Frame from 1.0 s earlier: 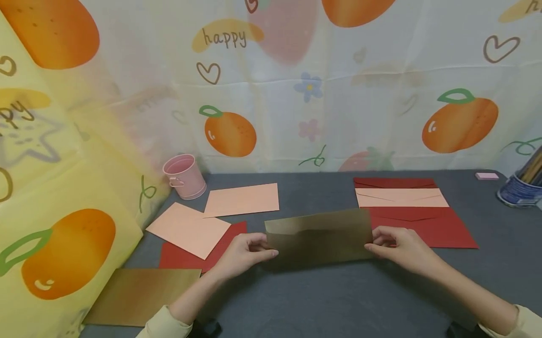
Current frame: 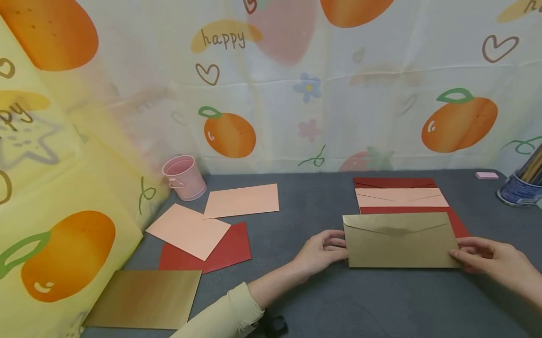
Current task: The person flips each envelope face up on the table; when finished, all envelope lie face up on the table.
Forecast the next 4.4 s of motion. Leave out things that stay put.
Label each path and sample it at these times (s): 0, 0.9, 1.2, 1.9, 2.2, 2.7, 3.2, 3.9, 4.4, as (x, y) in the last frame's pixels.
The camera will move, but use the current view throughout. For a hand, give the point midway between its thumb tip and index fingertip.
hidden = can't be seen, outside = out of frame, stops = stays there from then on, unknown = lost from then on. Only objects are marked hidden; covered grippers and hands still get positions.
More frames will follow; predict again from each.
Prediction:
large gold envelope: (401, 240) (422, 243) (422, 244) stops
left hand: (342, 242) (372, 256) (372, 259) (370, 257) (346, 243) (279, 223) (225, 206) (214, 208) (215, 209)
right hand: (446, 244) (471, 245) (471, 246) (468, 247) (429, 235) (347, 226) (287, 218) (268, 204) unknown

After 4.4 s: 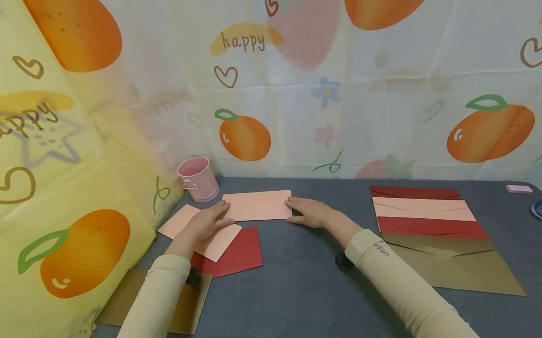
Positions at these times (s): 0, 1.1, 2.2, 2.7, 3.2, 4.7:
pink envelope: (256, 206) (259, 202) (259, 204) (259, 202) (276, 192) (311, 193)
left hand: (227, 211) (226, 207) (224, 203) (225, 210) (238, 202) (271, 200)

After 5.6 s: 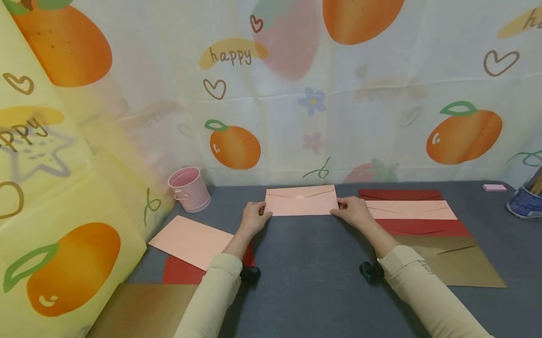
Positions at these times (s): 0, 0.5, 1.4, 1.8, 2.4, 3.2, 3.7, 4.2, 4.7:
pink envelope: (193, 242) (193, 242) (193, 242) (192, 241) (213, 245) (232, 243) (241, 239) (245, 232) (258, 228)
left hand: (262, 214) (263, 214) (234, 221) (189, 234) (213, 243) (223, 251) (215, 245) (212, 232) (221, 221)
right hand: (329, 204) (328, 204) (288, 212) (252, 241) (245, 254) (255, 254) (264, 249) (272, 237) (291, 224)

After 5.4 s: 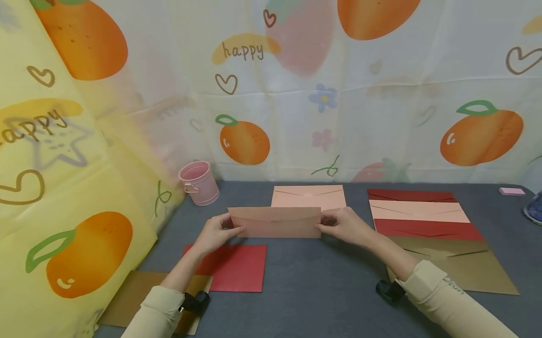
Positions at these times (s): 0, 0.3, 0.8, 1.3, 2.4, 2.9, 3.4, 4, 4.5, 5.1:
pink envelope: (275, 223) (279, 220) (300, 208) (309, 209) (309, 210) stops
left hand: (240, 223) (243, 223) (256, 211) (265, 212) (269, 216) (269, 219) (269, 218) (268, 220) (250, 250) (263, 264)
right hand: (312, 228) (316, 227) (333, 215) (341, 213) (339, 218) (339, 220) (340, 222) (336, 220) (294, 235) (273, 273)

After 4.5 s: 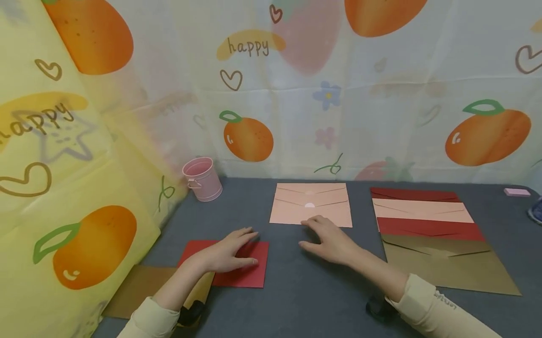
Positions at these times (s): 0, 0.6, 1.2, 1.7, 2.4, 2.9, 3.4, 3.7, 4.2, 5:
red envelope: (225, 264) (237, 264) (269, 262) (282, 262) (285, 255) (289, 249) (295, 239) (300, 232) (306, 225) (311, 224)
left hand: (253, 247) (265, 261) (279, 270) (258, 263) (253, 253) (250, 245) (251, 237) (255, 226) (259, 217) (265, 218)
right hand: (296, 233) (275, 269) (298, 272) (306, 271) (316, 265) (325, 255) (336, 250) (339, 240) (341, 227) (344, 222)

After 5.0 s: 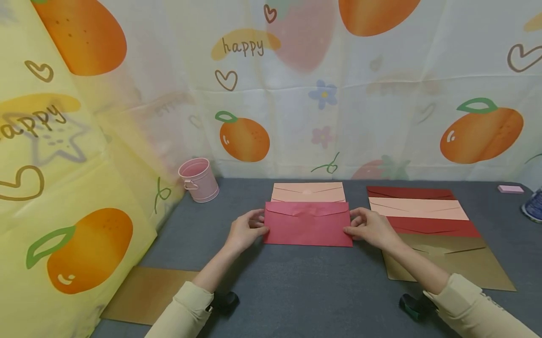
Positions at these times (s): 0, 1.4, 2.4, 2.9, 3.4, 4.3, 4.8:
small gold envelope: (156, 296) (156, 296) (158, 296) (200, 289) (235, 284) (283, 289) (286, 288)
left hand: (262, 218) (268, 229) (211, 266) (244, 257) (275, 261) (267, 288) (269, 288)
right hand: (341, 221) (339, 225) (334, 232) (317, 252) (274, 312) (325, 298) (316, 299)

